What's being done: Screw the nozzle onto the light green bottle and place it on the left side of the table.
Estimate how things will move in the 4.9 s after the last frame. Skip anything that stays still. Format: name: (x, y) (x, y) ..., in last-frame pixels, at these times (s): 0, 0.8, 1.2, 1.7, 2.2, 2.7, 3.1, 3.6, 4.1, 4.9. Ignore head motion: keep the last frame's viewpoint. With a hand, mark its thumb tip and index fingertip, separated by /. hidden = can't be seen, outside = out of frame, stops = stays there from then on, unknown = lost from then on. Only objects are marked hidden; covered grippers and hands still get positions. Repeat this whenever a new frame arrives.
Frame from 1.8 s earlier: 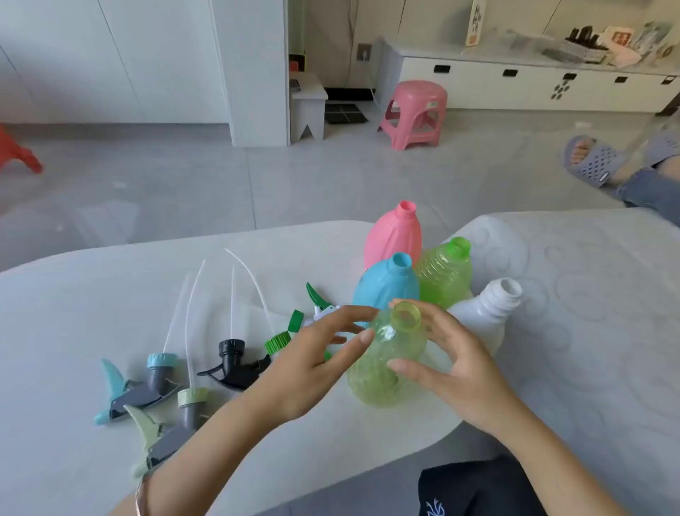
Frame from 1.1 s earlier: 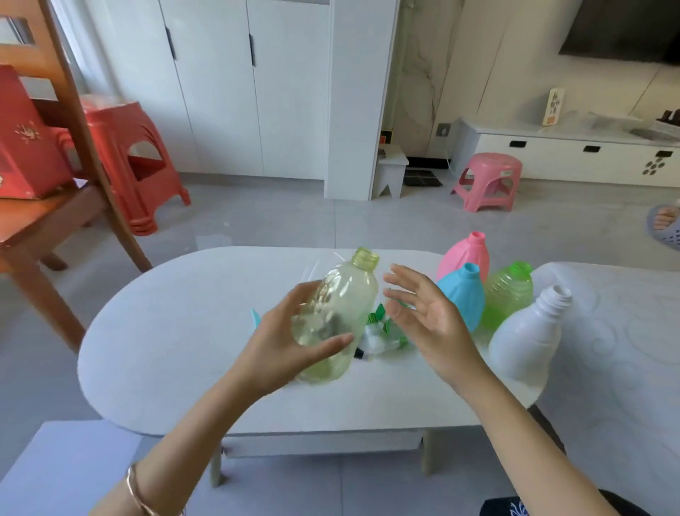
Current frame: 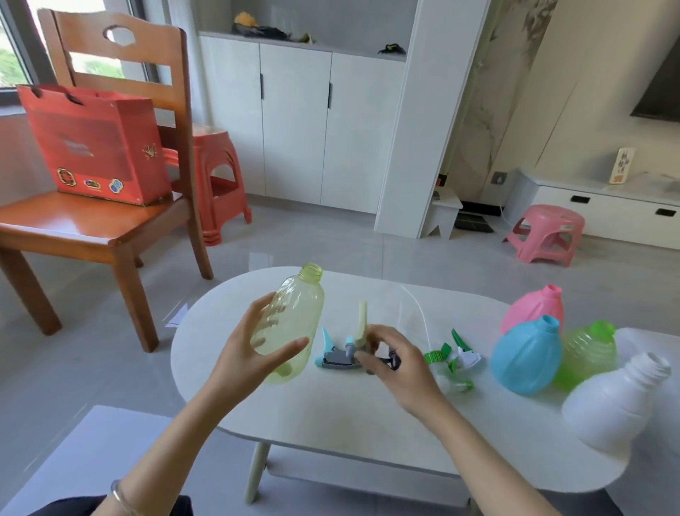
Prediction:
light green translucent bottle: (289, 325) (286, 310) (307, 316) (311, 321) (310, 336) (315, 309) (314, 295) (315, 302) (317, 307) (316, 308)
gray spray nozzle with light green trigger: (369, 346) (471, 257) (413, 263) (380, 253) (365, 255) (383, 240) (393, 244) (397, 256) (399, 265) (397, 265)
left hand: (307, 344)/(284, 295) (304, 331)/(286, 284) (321, 341)/(305, 290) (323, 343)/(313, 290) (320, 348)/(322, 302) (292, 296)/(272, 260) (280, 293)/(287, 279) (293, 304)/(293, 289) (294, 306)/(293, 284) (296, 304)/(292, 283)
right hand: (354, 354)/(354, 341) (464, 253)/(451, 256) (384, 282)/(389, 274) (360, 287)/(364, 282) (350, 293)/(352, 286) (356, 274)/(365, 268) (367, 273)/(369, 267) (370, 277)/(370, 274) (372, 283)/(373, 285) (371, 283)/(369, 286)

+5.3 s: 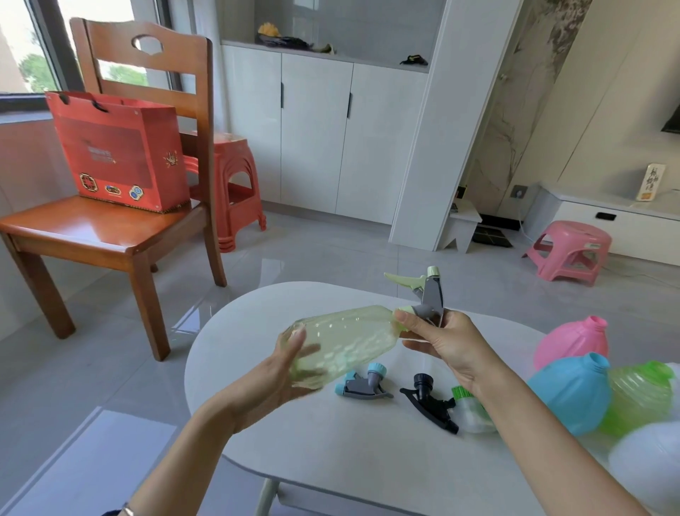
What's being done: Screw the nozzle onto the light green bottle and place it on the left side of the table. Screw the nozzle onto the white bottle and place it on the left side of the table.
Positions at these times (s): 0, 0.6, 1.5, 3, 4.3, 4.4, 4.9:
light green translucent bottle: (342, 343) (342, 333) (276, 277) (254, 288) (249, 286) stops
gray spray nozzle with light green trigger: (429, 297) (419, 270) (310, 206) (255, 225) stops
left hand: (311, 337)/(323, 327) (309, 327)/(325, 324) (238, 275)/(266, 279) (256, 305)/(242, 277) (361, 344)/(341, 302) (411, 356)/(388, 310) (602, 438)/(565, 378)
right hand: (400, 315)/(399, 316) (397, 288)/(389, 284) (270, 267)/(286, 244) (243, 285)/(254, 257) (433, 334)/(439, 288) (485, 349)/(492, 297) outside

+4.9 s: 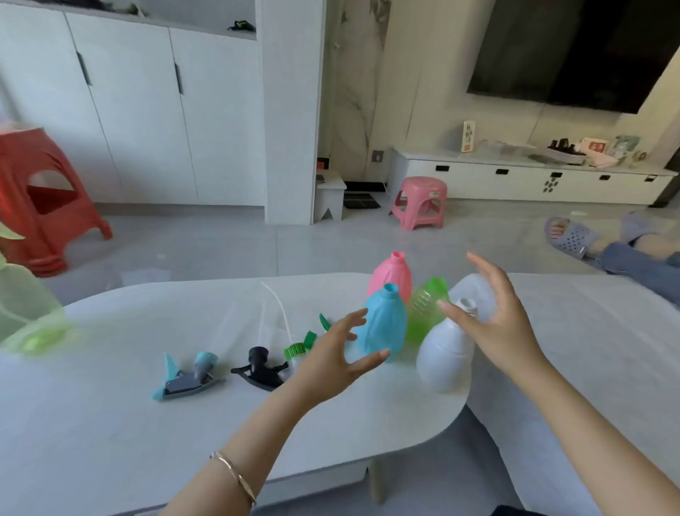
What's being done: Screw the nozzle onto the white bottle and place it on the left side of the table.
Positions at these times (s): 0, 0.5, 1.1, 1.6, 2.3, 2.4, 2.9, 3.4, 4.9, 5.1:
white bottle: (446, 348) (453, 348) (356, 332) (166, 343) (153, 324) (152, 324) (114, 333) (110, 341) (175, 355) (169, 354)
clear spray nozzle with green collar and trigger: (297, 357) (297, 357) (297, 357) (297, 357) (282, 326) (287, 309) (322, 278) (311, 283) (280, 314) (283, 315)
left hand: (387, 353)/(366, 312) (409, 368)/(392, 334) (362, 377)/(343, 324) (177, 385)/(160, 336) (165, 358)/(154, 322) (166, 361)/(151, 323) (117, 356)/(106, 324) (108, 370)/(96, 326) (142, 344)/(173, 343) (149, 362)/(168, 339)
right hand: (437, 305)/(462, 256) (434, 358)/(449, 326) (368, 339)/(369, 306) (302, 386)/(298, 347) (271, 341)/(265, 317) (280, 305)/(280, 286) (316, 272)/(306, 275) (302, 284)/(297, 283) (257, 327)/(260, 318) (259, 328)/(263, 319)

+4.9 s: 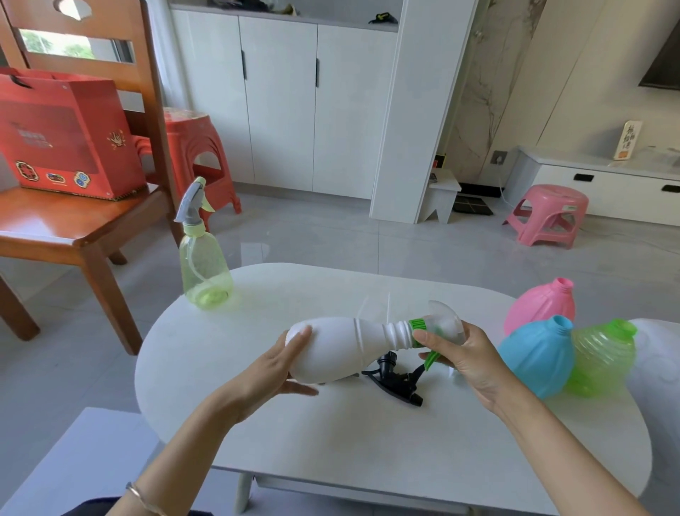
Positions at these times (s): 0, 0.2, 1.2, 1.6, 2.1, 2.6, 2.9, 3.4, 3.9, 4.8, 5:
white bottle: (342, 347) (340, 345) (342, 342) (335, 348) (329, 351) (308, 344) (284, 339) (260, 306) (231, 283) (255, 280) (252, 279)
clear spray nozzle with green collar and trigger: (440, 328) (441, 328) (440, 333) (434, 333) (430, 336) (408, 332) (387, 317) (325, 243) (274, 205) (259, 213) (249, 212)
left hand: (314, 329)/(326, 329) (322, 348)/(323, 325) (316, 343)/(320, 317) (309, 328)/(324, 328) (314, 338)/(319, 325) (292, 345)/(292, 314) (266, 338)/(271, 309) (232, 305)/(249, 287) (227, 298)/(210, 264) (204, 279)/(184, 255) (204, 278)/(185, 255)
right hand: (419, 337)/(414, 325) (421, 338)/(414, 326) (420, 340)/(413, 331) (414, 343)/(407, 331) (409, 347)/(403, 338) (389, 341)/(383, 333) (369, 326)/(363, 317) (322, 271)/(348, 254) (222, 261)/(237, 271) (247, 288)/(258, 262) (244, 287)/(251, 258)

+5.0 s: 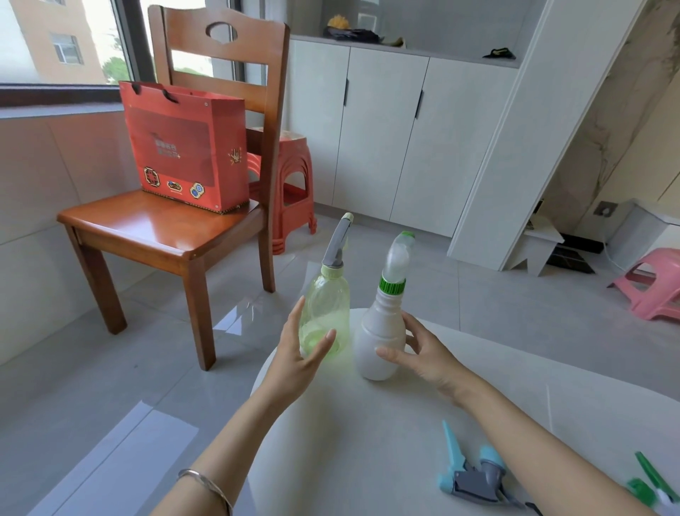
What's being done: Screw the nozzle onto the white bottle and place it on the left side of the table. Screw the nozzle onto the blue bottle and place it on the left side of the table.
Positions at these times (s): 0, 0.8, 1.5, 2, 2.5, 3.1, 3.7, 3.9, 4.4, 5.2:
blue bottle: outside outside outside outside outside outside (414, 432) (394, 418) (393, 421) (430, 425)
gray spray nozzle with blue trigger: (473, 479) (473, 479) (473, 479) (473, 479) (473, 479) (473, 479) (473, 479) (473, 479) (475, 481) outside
left hand: (335, 332)/(306, 294) (333, 335)/(300, 296) (569, 450)/(496, 366) outside outside outside (473, 506)/(434, 407) (441, 483)/(408, 392) (437, 479)/(407, 395) (481, 490)/(440, 394)
right hand: (374, 348)/(380, 311) (369, 356)/(392, 306) outside outside outside outside (549, 506)/(539, 457) (496, 509)/(486, 450) (480, 501)/(467, 460) outside/(675, 382)

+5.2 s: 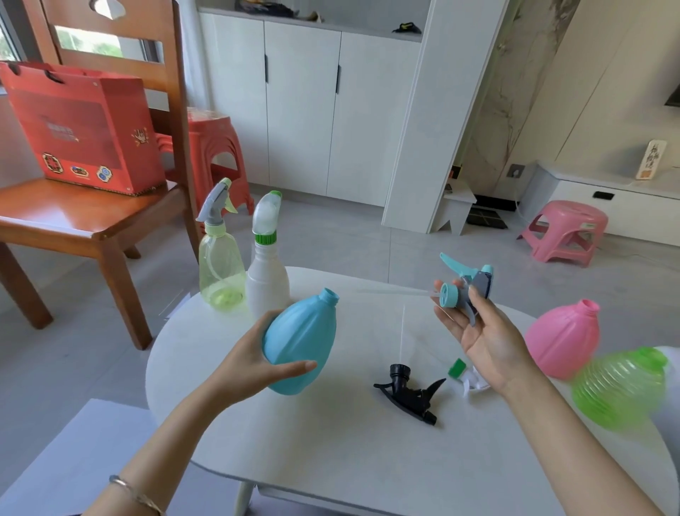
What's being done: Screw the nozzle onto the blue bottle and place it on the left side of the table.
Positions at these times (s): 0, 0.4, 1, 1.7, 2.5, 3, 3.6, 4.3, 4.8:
blue bottle: (301, 340) (327, 358) (348, 365) (350, 350) (355, 341) (358, 349) (361, 340) (349, 332) (241, 310)
gray spray nozzle with blue trigger: (470, 289) (429, 302) (427, 313) (432, 318) (437, 316) (435, 315) (443, 308) (434, 297) (280, 239)
left hand: (312, 366)/(298, 313) (334, 388)/(326, 323) (349, 385)/(337, 322) (320, 325)/(342, 329) (335, 338)/(344, 321) (327, 323)/(345, 325) (341, 334)/(346, 314) (324, 317)/(333, 307) (255, 330)/(232, 270)
right hand: (470, 286)/(452, 278) (425, 305)/(407, 300) (399, 346)/(402, 324) (404, 333)/(403, 325) (414, 328)/(408, 321) (410, 324)/(409, 319) (419, 324)/(412, 314) (407, 317)/(402, 303) (252, 276)/(258, 257)

